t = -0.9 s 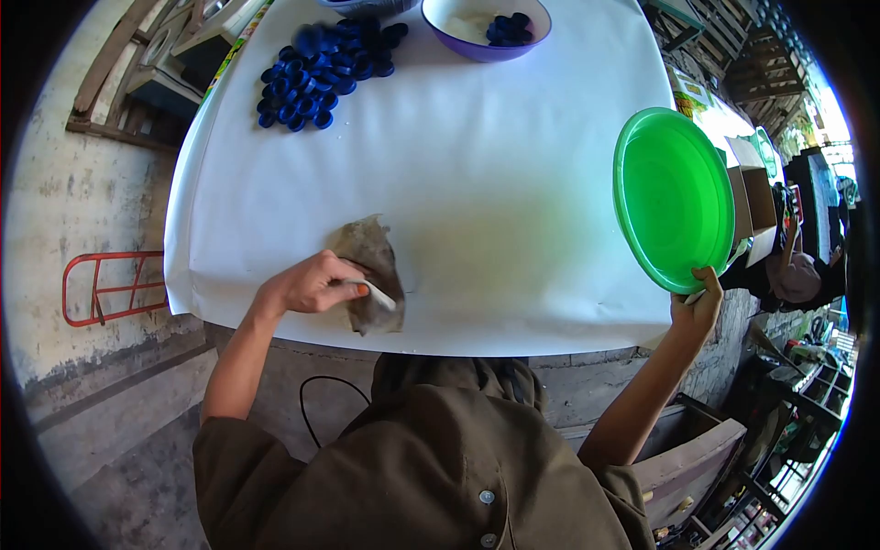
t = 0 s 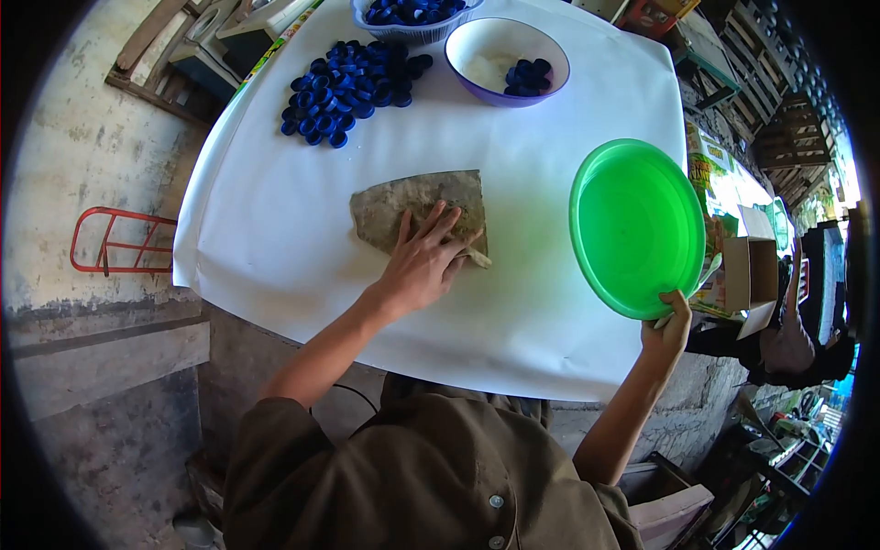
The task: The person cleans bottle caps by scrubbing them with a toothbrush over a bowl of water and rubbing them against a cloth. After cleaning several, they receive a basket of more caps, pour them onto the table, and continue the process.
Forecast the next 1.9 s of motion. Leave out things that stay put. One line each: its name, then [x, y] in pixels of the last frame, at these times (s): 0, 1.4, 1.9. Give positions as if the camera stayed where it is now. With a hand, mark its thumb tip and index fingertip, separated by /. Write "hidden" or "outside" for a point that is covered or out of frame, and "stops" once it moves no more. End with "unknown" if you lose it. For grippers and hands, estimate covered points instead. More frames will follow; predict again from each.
green plastic bowl: [637, 228] [576, 208] [583, 209]
green and white toothbrush: [694, 286] [661, 241] [676, 240]
left hand: [456, 259]/[479, 229] [388, 232]/[362, 225] [348, 233]/[327, 219]
right hand: [664, 294]/[671, 274] [643, 244]/[629, 251] [636, 271]/[651, 236]

